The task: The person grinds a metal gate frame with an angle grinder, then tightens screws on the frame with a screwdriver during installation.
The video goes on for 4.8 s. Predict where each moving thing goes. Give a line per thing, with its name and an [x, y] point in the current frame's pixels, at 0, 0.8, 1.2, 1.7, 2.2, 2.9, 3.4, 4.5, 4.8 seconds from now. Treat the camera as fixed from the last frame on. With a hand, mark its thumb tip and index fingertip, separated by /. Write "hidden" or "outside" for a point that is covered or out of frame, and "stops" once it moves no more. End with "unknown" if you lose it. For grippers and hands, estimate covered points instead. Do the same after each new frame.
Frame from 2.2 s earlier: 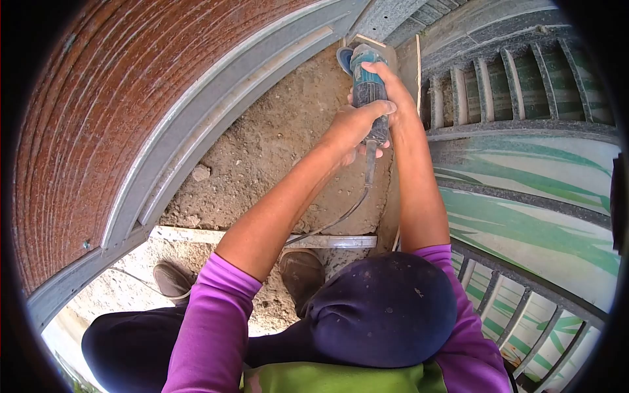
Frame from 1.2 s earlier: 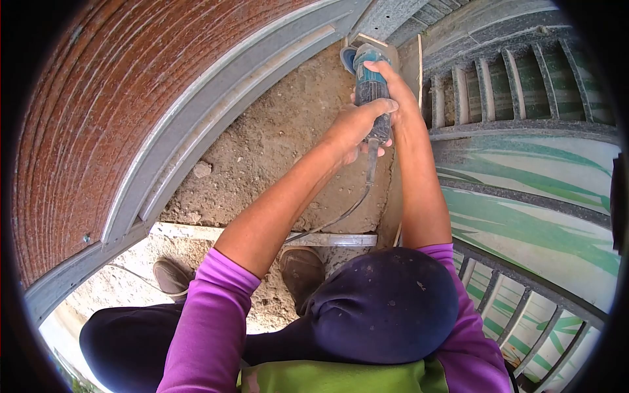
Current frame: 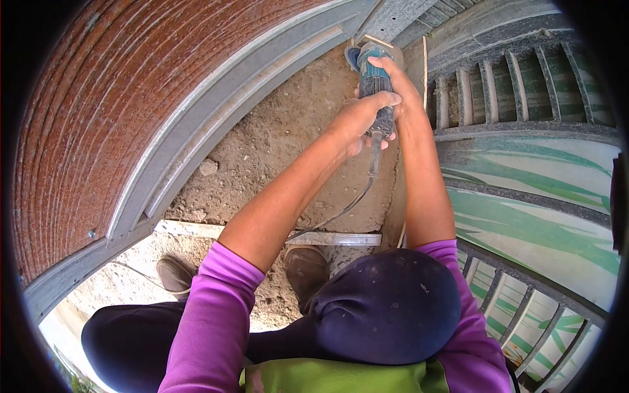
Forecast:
teal and black angle grinder: [374, 84] [376, 86] [373, 84] [372, 83] [371, 83] [378, 88] [380, 88] [388, 92] [391, 94]
left hand: [397, 98]/[394, 110] [399, 100]/[396, 111] [395, 97]/[393, 111] [393, 97]/[393, 110] [393, 97]/[391, 110] [401, 103]/[397, 115] [401, 103]/[398, 114] [408, 109]/[404, 120] [411, 110]/[406, 122]
right hand: [373, 57]/[364, 71] [375, 60]/[366, 73] [371, 58]/[363, 72] [370, 56]/[361, 71] [369, 56]/[361, 71] [379, 63]/[370, 76] [381, 63]/[372, 76] [389, 70]/[381, 82] [392, 71]/[384, 82]

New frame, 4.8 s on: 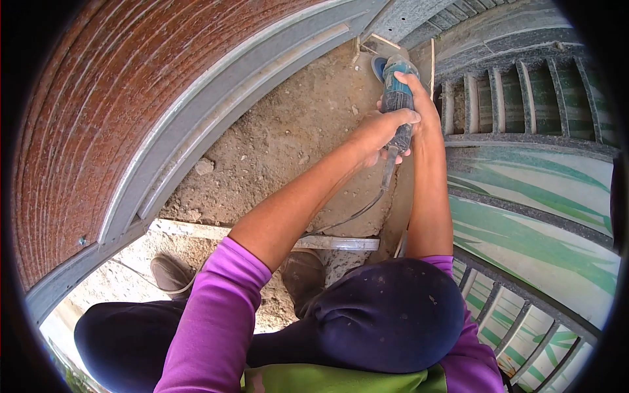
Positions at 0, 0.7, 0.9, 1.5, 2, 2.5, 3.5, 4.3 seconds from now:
teal and black angle grinder: [397, 97] [390, 95] [388, 92] [385, 84] [383, 81] [383, 82] [392, 88] [398, 91]
left hand: [417, 116]/[411, 128] [411, 114]/[406, 124] [410, 111]/[406, 123] [410, 101]/[405, 114] [408, 95]/[404, 108] [408, 96]/[404, 110] [416, 102]/[411, 115] [419, 107]/[415, 119]
right hand: [399, 73]/[390, 84] [392, 68]/[380, 82] [390, 65]/[379, 79] [384, 58]/[375, 71] [380, 54]/[372, 66] [383, 54]/[373, 66] [393, 61]/[383, 72] [398, 68]/[388, 80]

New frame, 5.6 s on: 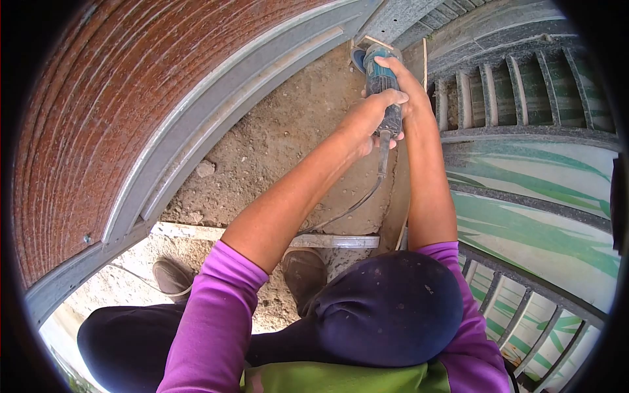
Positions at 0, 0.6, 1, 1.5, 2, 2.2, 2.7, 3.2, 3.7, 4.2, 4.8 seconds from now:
teal and black angle grinder: [381, 84] [381, 79] [377, 78] [376, 81] [373, 80] [373, 81] [377, 84] [384, 87] [393, 91] [387, 88] [375, 81]
left hand: [405, 94]/[402, 109] [406, 91]/[402, 103] [404, 90]/[400, 103] [400, 93]/[396, 105] [396, 91]/[392, 103] [396, 92]/[393, 105] [399, 95]/[396, 108] [406, 99]/[402, 111] [416, 106]/[410, 117] [409, 101]/[405, 112] [398, 94]/[395, 106]
right hand: [380, 57]/[372, 68] [378, 54]/[371, 65] [375, 53]/[368, 64] [374, 55]/[366, 66] [374, 52]/[363, 67] [374, 53]/[363, 69] [378, 57]/[368, 72] [384, 60]/[376, 74] [394, 66]/[384, 80] [388, 62]/[378, 76] [375, 55]/[365, 66]

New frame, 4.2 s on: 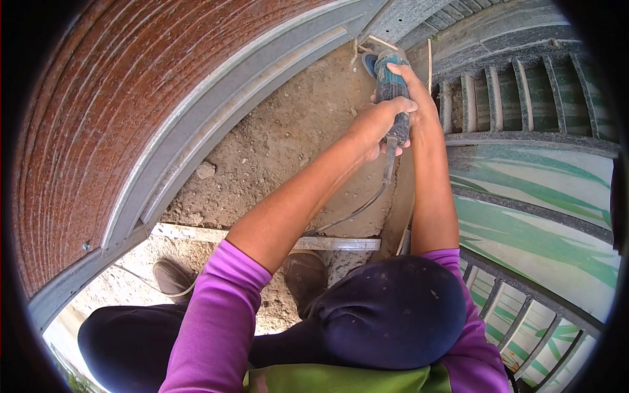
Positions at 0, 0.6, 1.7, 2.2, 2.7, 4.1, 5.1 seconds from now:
teal and black angle grinder: [391, 90] [379, 83] [397, 93] [391, 91] [383, 84] [351, 140] [351, 142]
small beige-edged tile piece: [382, 45] [382, 45] [382, 45] [382, 45] [382, 45] [385, 48] [437, 48]
left hand: [414, 104]/[409, 116] [403, 97]/[399, 108] [419, 108]/[415, 120] [413, 105]/[409, 118] [405, 96]/[401, 108] [368, 168]/[359, 173] [370, 177]/[359, 179]
right hand: [393, 63]/[382, 77] [379, 55]/[369, 67] [399, 68]/[388, 82] [391, 64]/[382, 78] [381, 57]/[372, 69] [409, 52]/[411, 58] [439, 63]/[440, 69]

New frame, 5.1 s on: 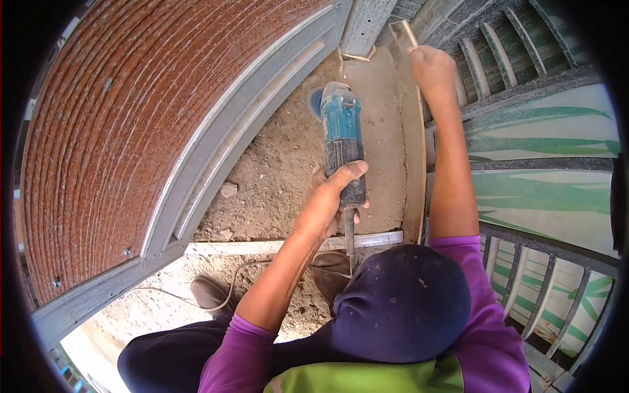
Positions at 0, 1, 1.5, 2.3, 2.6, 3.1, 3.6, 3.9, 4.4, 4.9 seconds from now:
teal and black angle grinder: [343, 140] [363, 142] [364, 147] [397, 128] [389, 133] [383, 136] [376, 135] [374, 133] stops
small beige-edged tile piece: [404, 36] [235, 244] [252, 277] [252, 277] [256, 273] [262, 267] [267, 260] [292, 250] [314, 197] [324, 205]
left hand: [363, 166]/[359, 171] [384, 176]/[375, 175] [385, 181]/[375, 177] [330, 212]/[314, 204] [270, 274]/[269, 259] [254, 278]/[262, 264] [264, 286]/[276, 278] [291, 243]/[292, 242] [314, 176]/[320, 180] [360, 175]/[355, 178]
right hand: [410, 50]/[414, 55] [240, 252]/[260, 241] [387, 80]/[407, 103] [394, 115]/[383, 120] [383, 125]/[377, 129] [375, 130]/[373, 135] [364, 129]/[366, 131] [361, 129]/[365, 131] [363, 124]/[368, 129] [357, 125]/[362, 128]

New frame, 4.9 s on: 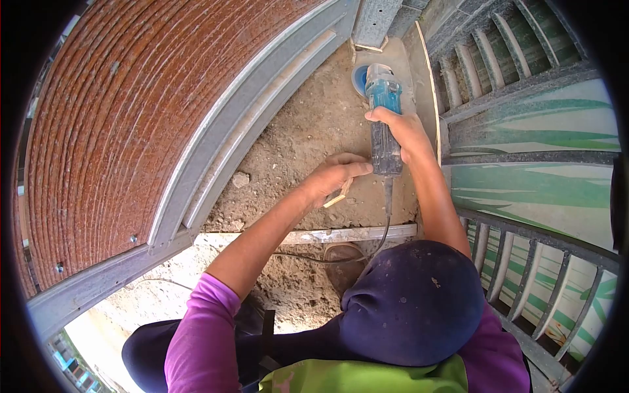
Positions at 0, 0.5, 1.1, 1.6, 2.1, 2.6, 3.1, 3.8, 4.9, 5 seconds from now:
teal and black angle grinder: [385, 120] [379, 114] [377, 115] [375, 111] [374, 110] [375, 105] [375, 103] [377, 98] stops
small beige-edged tile piece: [337, 194] [358, 191] [361, 192] [361, 189] [361, 188] [365, 183] [366, 180] [370, 171] [374, 167] [375, 167]
left hand: [374, 164]/[369, 168] [389, 156]/[386, 165] [390, 155]/[387, 161] [389, 153]/[387, 158] [388, 152]/[385, 158] [390, 145]/[388, 152] [390, 143]/[389, 148] [393, 135]/[391, 144] stops
right hand: [371, 114]/[376, 117] [366, 110]/[372, 115] [364, 111]/[369, 114] [363, 106]/[369, 110] [361, 105]/[368, 110] [362, 102]/[369, 107] [362, 100]/[369, 105] [366, 95]/[371, 100] stops

